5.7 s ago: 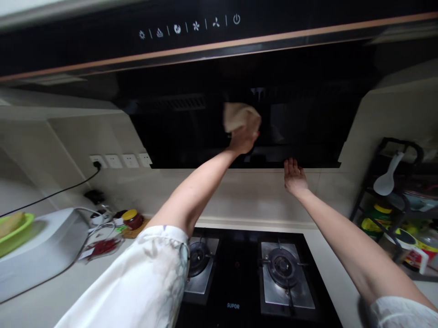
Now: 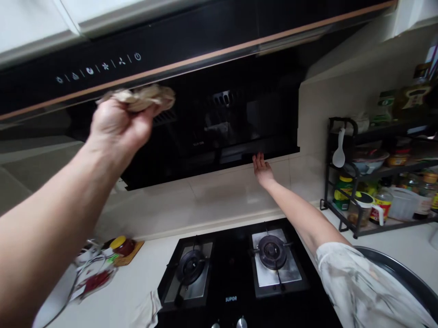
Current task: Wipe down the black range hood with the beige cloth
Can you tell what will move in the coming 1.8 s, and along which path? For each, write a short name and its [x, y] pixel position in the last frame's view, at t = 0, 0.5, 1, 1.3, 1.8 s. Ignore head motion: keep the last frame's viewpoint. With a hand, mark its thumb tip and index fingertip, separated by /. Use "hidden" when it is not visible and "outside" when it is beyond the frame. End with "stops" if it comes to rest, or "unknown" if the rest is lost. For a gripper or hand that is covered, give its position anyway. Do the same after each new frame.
beige cloth: [142, 98] [152, 94] [195, 92] [173, 115] [233, 160]
left hand: [149, 91]/[143, 59] [166, 95]/[157, 80] [196, 83]/[201, 70] [182, 109]/[181, 114] [232, 190]/[236, 177]
right hand: [258, 167]/[253, 156] [258, 167]/[253, 156] [259, 166]/[253, 157] [258, 168]/[253, 156] [227, 159]/[221, 159]

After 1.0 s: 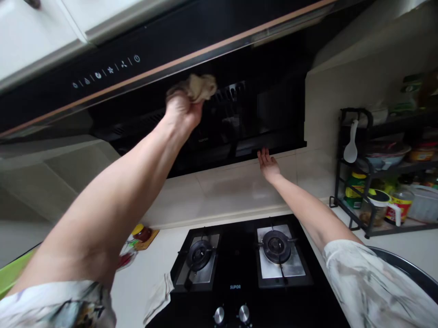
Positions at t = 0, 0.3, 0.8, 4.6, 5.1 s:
beige cloth: [195, 88] [175, 113] [235, 156] [267, 70] [264, 72]
left hand: [196, 79]/[200, 66] [183, 106]/[183, 111] [234, 185]/[238, 173] [176, 92]/[190, 53] [182, 98]/[191, 53]
right hand: [264, 162]/[258, 152] [263, 164]/[258, 152] [228, 154]/[224, 155] [257, 52]/[258, 62] unknown

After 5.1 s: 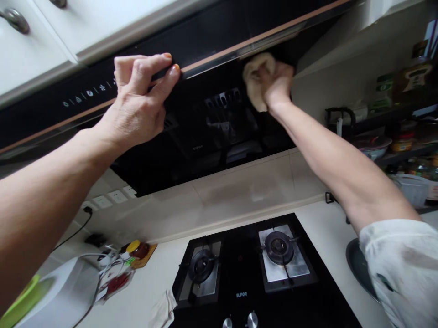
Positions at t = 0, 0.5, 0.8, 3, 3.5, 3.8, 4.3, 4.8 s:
beige cloth: [250, 80] [248, 82] [246, 83] hidden [244, 89] [233, 79] [266, 70] [210, 85]
left hand: [173, 109]/[179, 67] [174, 109]/[177, 64] [166, 108]/[177, 64] [169, 107]/[178, 64] [166, 109]/[178, 65] [164, 113]/[178, 66] [165, 115]/[175, 63] [166, 118]/[176, 65]

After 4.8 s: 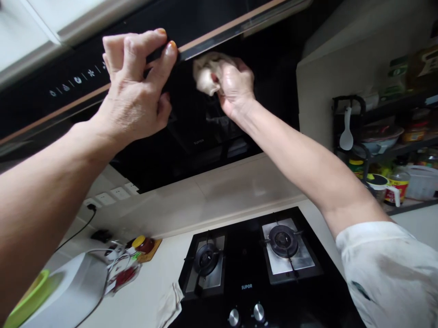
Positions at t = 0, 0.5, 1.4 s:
beige cloth: [210, 72] [220, 68] [218, 68]
right hand: [216, 44]/[217, 57] [230, 13]/[224, 46] [221, 21]/[227, 51]

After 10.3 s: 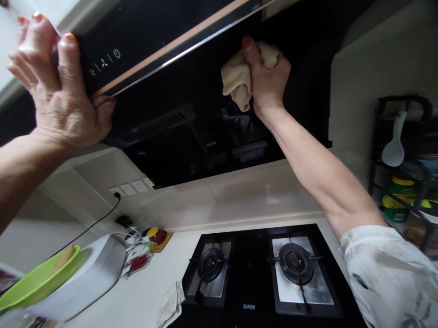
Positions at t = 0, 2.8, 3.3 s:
beige cloth: [242, 77] [152, 94] [363, 2]
right hand: [237, 32]/[243, 51] [153, 73]/[163, 83] outside

